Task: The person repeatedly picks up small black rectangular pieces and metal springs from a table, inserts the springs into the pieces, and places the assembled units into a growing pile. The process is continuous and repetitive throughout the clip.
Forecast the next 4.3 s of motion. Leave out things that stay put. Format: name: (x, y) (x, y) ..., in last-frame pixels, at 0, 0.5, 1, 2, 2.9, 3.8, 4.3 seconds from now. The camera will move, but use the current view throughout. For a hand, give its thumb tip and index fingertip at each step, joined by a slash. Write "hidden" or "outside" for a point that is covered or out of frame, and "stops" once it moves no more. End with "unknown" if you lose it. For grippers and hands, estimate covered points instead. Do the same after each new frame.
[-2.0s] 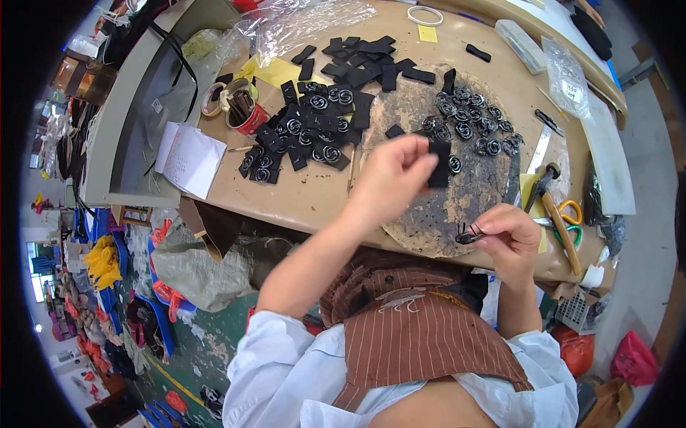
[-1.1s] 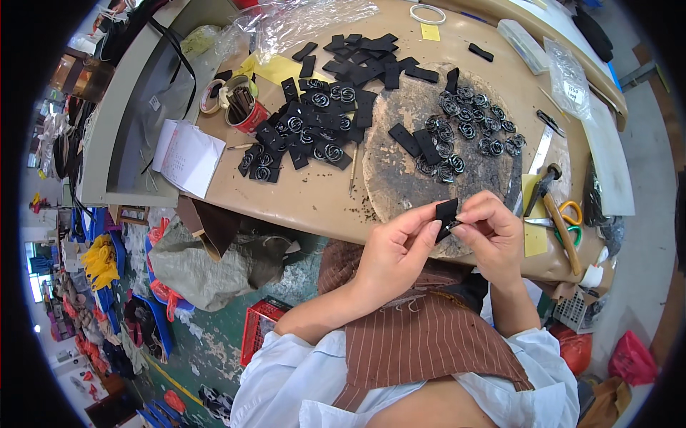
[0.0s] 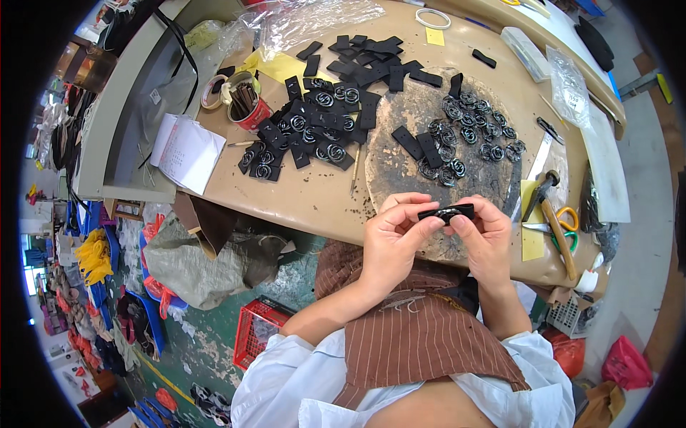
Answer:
black rectangular fabric piece: (446, 212) (419, 226) (418, 215) (335, 156) stops
metal spiral spring: (446, 215) (432, 221) (431, 213) (333, 153) stops
black rectangular fabric piece: (407, 142) (407, 142) (407, 142) (407, 142) (407, 142) (424, 173) (435, 195)
metal spiral spring: hidden hidden hidden (478, 165) (451, 207) (464, 235) (449, 230)
left hand: (436, 222)/(434, 206) (429, 223)/(430, 215) (426, 207)/(424, 199) (445, 213)/(445, 190) (436, 212)/(435, 205) (399, 144)/(415, 124) (426, 194)/(434, 183)
right hand: (453, 220)/(454, 208) (445, 221)/(446, 208) (442, 214)/(443, 199) (489, 163)/(489, 156) (442, 226)/(453, 221) (470, 236)/(474, 220) (456, 239)/(464, 226)

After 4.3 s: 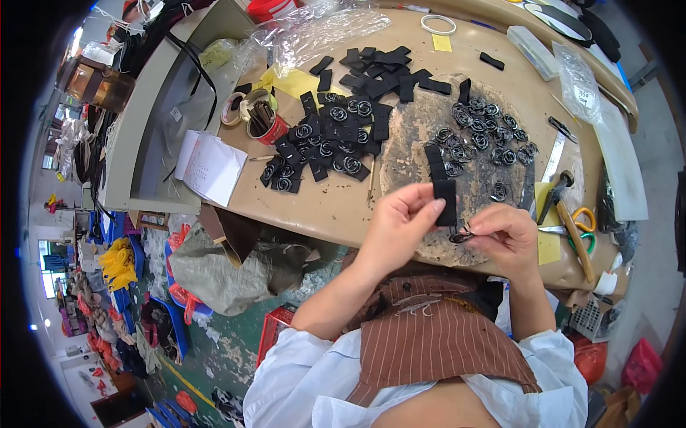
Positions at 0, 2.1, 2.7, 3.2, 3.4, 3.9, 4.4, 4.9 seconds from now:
black rectangular fabric piece: (445, 202) (451, 220) (438, 219) (341, 185) (305, 174) stops
metal spiral spring: (461, 235) (455, 221) (442, 221) hidden hidden hidden hidden hidden
metal spiral spring: (497, 192) (497, 192) (497, 192) (488, 194) (449, 223) (450, 241) stops
left hand: (438, 201)/(446, 190) (446, 229)/(447, 218) (430, 220)/(431, 212) (374, 170)/(354, 143) (447, 222)/(450, 210) (447, 235)/(449, 229) (445, 237)/(446, 229) (437, 237)/(443, 212)
right hand: (468, 244)/(474, 231) (462, 227)/(461, 214) (447, 228)/(447, 212) (493, 196)/(491, 185) (461, 220)/(456, 210) (457, 241)/(457, 231) (449, 251)/(454, 234) (452, 252)/(453, 225)

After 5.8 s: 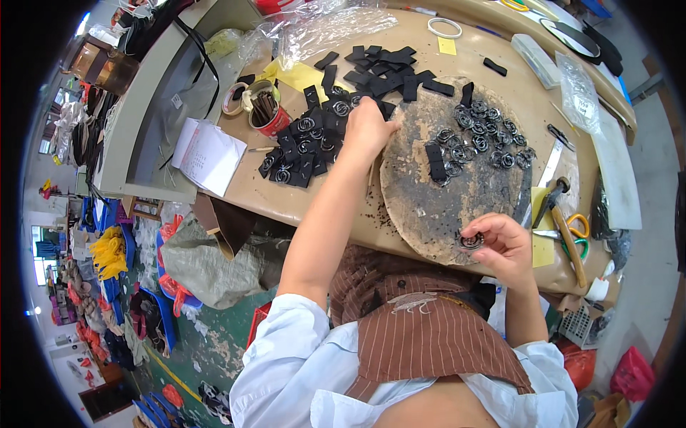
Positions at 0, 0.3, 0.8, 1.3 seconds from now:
black rectangular fabric piece: (393, 124) (395, 125) (457, 208) (460, 215)
left hand: (392, 123)/(374, 109) (393, 135)/(385, 132) (448, 212)/(450, 207) (446, 223)/(451, 206)

